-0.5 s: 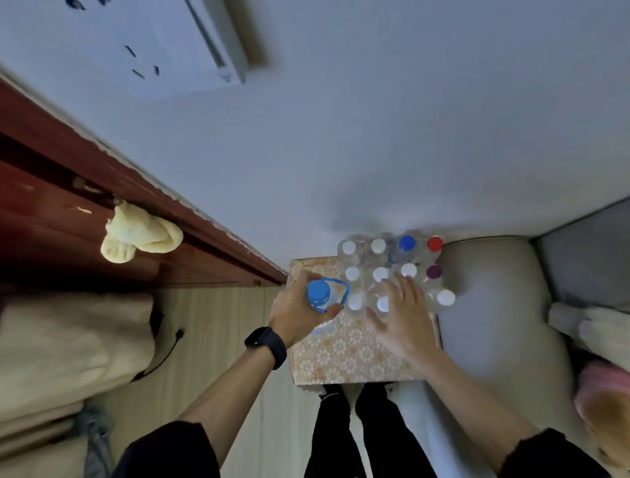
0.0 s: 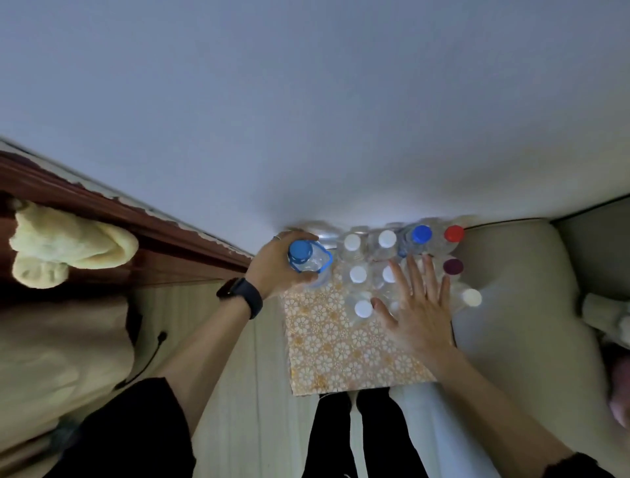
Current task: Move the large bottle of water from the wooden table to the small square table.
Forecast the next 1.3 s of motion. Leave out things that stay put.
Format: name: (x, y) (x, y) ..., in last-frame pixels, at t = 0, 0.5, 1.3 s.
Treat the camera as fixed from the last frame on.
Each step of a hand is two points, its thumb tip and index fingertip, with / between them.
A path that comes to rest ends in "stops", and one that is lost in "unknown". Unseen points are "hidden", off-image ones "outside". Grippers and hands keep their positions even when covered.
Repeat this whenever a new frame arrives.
left hand: (317, 276)/(315, 237) (324, 267)/(300, 249) (319, 270)/(326, 242)

